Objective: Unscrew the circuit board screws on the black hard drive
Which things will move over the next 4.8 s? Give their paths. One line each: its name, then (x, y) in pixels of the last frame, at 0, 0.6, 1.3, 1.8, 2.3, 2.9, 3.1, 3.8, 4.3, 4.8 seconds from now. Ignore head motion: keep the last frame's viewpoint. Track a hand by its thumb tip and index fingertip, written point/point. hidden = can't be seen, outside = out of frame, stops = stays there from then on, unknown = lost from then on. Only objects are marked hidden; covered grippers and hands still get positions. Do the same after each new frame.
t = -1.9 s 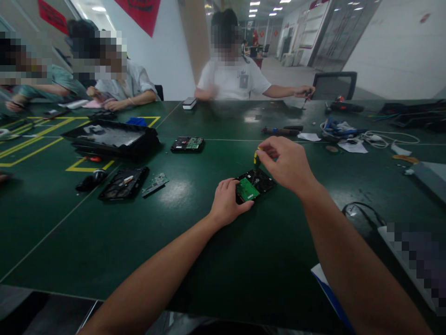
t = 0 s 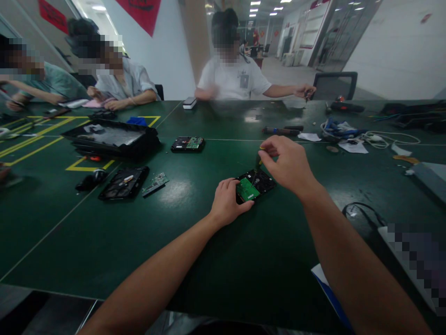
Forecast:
yellow and black screwdriver: (259, 160) (261, 161) (259, 161) (259, 162) (263, 165) (261, 168) (255, 167) (259, 168) (257, 167) (252, 169)
right hand: (262, 152)/(262, 150) (261, 151)/(264, 151) (262, 152)/(262, 151) (259, 152)/(261, 152) (256, 149)/(256, 155) (254, 152)/(257, 160) (251, 151)/(249, 160) (255, 151)/(253, 157) (254, 152)/(261, 159) (250, 157)/(244, 163)

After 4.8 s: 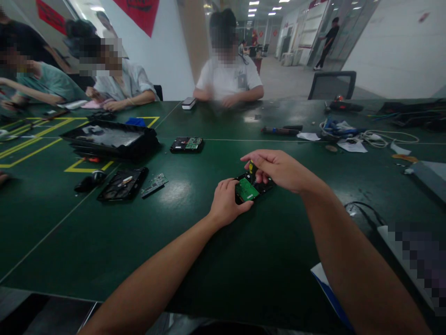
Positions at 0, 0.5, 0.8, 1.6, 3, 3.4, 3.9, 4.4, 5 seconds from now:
yellow and black screwdriver: (252, 169) (255, 170) (256, 169) (261, 168) (254, 166) (252, 165) (261, 165) stops
right hand: (249, 157)/(243, 163) (247, 155)/(248, 161) (249, 153)/(251, 162) (251, 153)/(255, 160) (248, 154)/(250, 163) (245, 156)/(250, 162) (255, 156)/(262, 161) (251, 160)/(256, 161) (257, 157)/(260, 159)

